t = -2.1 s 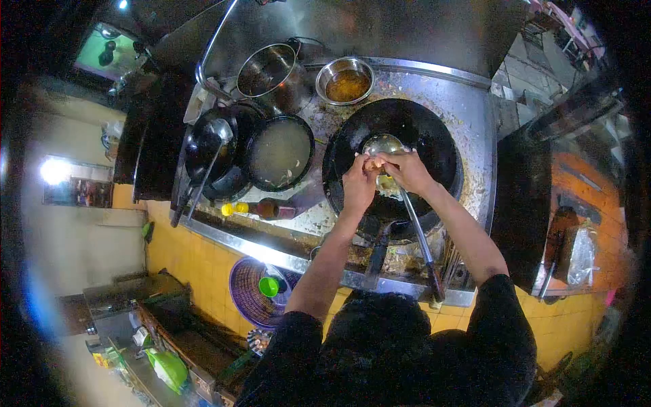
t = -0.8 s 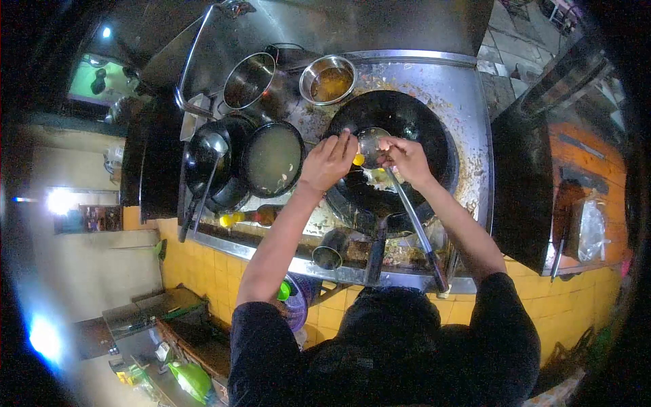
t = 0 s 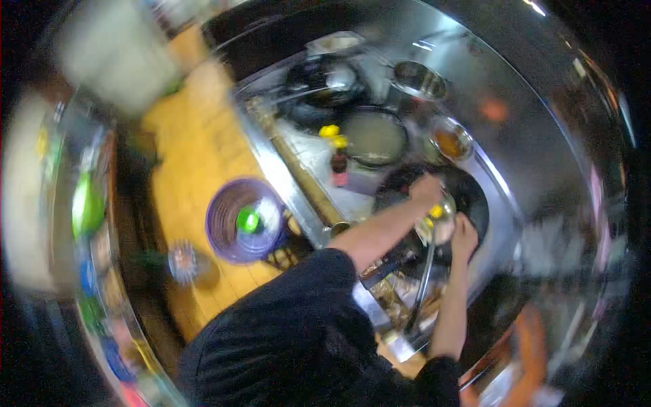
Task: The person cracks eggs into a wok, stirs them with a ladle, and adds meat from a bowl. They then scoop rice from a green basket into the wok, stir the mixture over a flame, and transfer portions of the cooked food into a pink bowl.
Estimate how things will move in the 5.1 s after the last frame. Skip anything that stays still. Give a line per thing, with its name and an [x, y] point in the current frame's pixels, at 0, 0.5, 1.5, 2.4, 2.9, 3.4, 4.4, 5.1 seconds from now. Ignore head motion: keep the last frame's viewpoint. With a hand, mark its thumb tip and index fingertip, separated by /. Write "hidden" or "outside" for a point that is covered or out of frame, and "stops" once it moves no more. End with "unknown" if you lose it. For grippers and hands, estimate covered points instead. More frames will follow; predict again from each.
brown eggshell: [381, 242] [270, 254] hidden hidden hidden hidden hidden hidden
long steel ladle: [430, 254] [430, 254] [430, 254] [430, 254] [430, 254] [433, 248] [444, 256] [429, 262]
left hand: [435, 193]/[432, 191] [267, 255]/[268, 250] [224, 322]/[228, 323] [327, 129]/[332, 131] [360, 140]/[364, 140] [330, 125]/[334, 115] [252, 298]/[247, 302] [247, 295]/[250, 298]
right hand: [460, 219]/[461, 215] [323, 236]/[322, 232] [390, 178]/[395, 170] [371, 162]/[372, 160] [420, 345]/[430, 342] [413, 306]/[431, 299] [432, 315]/[445, 303] [416, 306]/[414, 307]

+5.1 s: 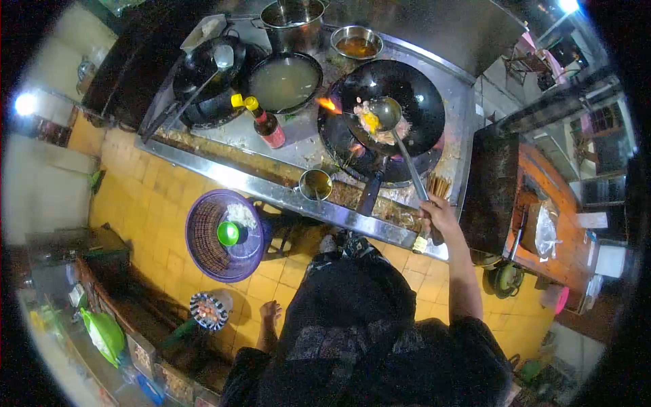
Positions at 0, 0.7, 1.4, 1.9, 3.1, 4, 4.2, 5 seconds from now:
long steel ladle: [405, 155] [399, 123] [413, 126] [405, 139] [419, 131] [430, 129] [424, 131] [414, 127]
left hand: [273, 299]/[277, 299] [284, 252]/[284, 250] [283, 262]/[283, 262] [287, 261]/[287, 261] [282, 260]/[285, 257] [283, 258]/[284, 256] [286, 262]/[286, 261] [284, 256]/[285, 258]
right hand: [422, 202]/[421, 204] [443, 195]/[438, 179] [443, 199]/[445, 176] [436, 207]/[433, 190] [437, 193]/[442, 173] [445, 197]/[451, 177] [440, 193]/[447, 174] [438, 211]/[440, 191]

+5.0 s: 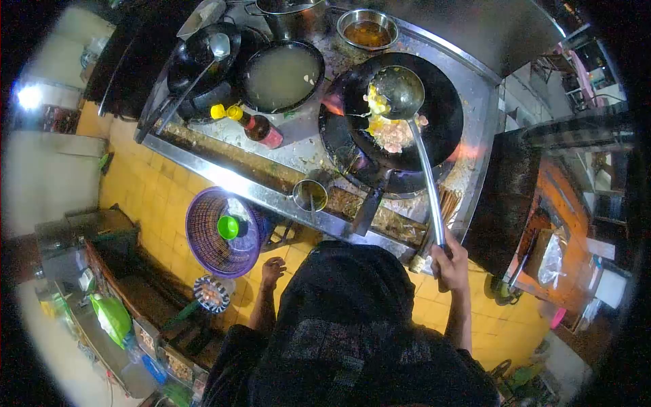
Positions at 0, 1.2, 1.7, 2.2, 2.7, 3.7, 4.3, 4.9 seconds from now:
long steel ladle: [421, 151] [424, 162] [420, 164] [423, 162] [415, 164] [413, 169] stops

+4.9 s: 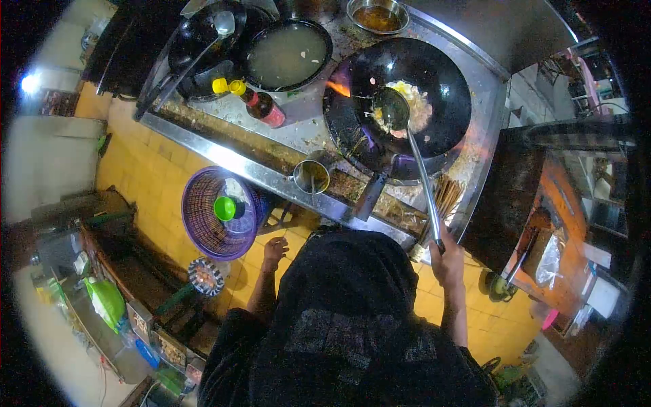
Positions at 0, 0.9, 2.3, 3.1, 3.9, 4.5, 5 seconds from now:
long steel ladle: [417, 156] [425, 148] [428, 158] [422, 118] [419, 147] [411, 147] [427, 155]
egg and meat mixture: [410, 109] [401, 116] [397, 120] [383, 122] [387, 123] [393, 126] [394, 122]
left hand: [283, 241]/[285, 239] [284, 244]/[285, 240] [276, 261]/[279, 258] [276, 267]/[277, 265] [276, 261]/[278, 259] [278, 271]/[281, 269] [272, 285]/[274, 283]
right hand: [436, 242]/[444, 220] [436, 236]/[445, 216] [442, 218]/[451, 198] [445, 210]/[456, 184] [441, 209]/[445, 189] [426, 213]/[438, 191] [438, 209]/[444, 191]

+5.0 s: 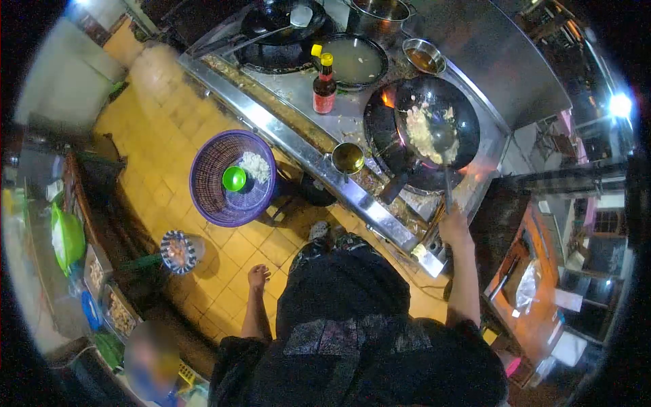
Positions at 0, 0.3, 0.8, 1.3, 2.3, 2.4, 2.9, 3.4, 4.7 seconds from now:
long steel ladle: [446, 163] [450, 162] [449, 145] [439, 160] [433, 164] [430, 161] [453, 157] [435, 158] [443, 77]
left hand: [263, 265]/[264, 265] [288, 267]/[288, 267] [298, 263]/[298, 264] [280, 264]/[283, 264] [278, 268]/[280, 268] [280, 272]/[281, 272] [288, 280]/[289, 278] [254, 266]/[259, 267] [283, 312]/[287, 314]
right hand: [447, 209]/[455, 194] [453, 213]/[460, 200] [455, 205]/[461, 192] [450, 207]/[451, 206] [429, 212]/[433, 201] [430, 213]/[435, 199] [450, 212]/[454, 200] [442, 208]/[447, 193] [446, 98]/[447, 104]

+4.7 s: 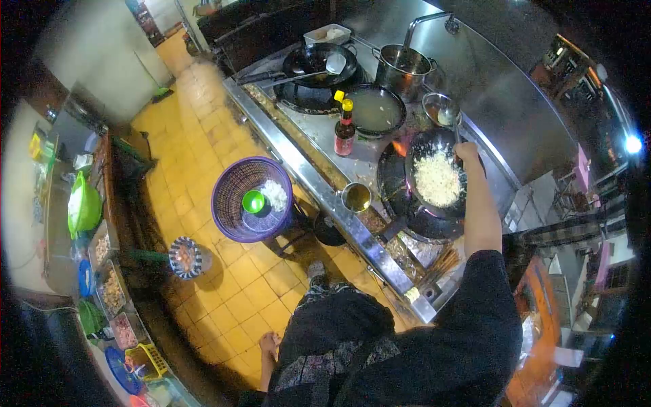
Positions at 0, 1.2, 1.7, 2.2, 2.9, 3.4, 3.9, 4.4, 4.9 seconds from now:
long steel ladle: [455, 130] [427, 219] stops
handful of shredded cabbage: hidden hidden hidden outside outside outside outside outside [461, 186]
left hand: [271, 330]/[274, 333] [283, 317]/[284, 317] [273, 371]/[273, 370] outside/[283, 406] [273, 405]/[277, 401] [262, 391]/[263, 387] [280, 339]/[281, 337] [253, 289]/[255, 289] [224, 288]/[227, 288]
right hand: [454, 149]/[454, 155] [398, 274]/[390, 269] [369, 299]/[371, 293] [253, 278]/[254, 271] outside outside outside outside [470, 196]/[478, 190]

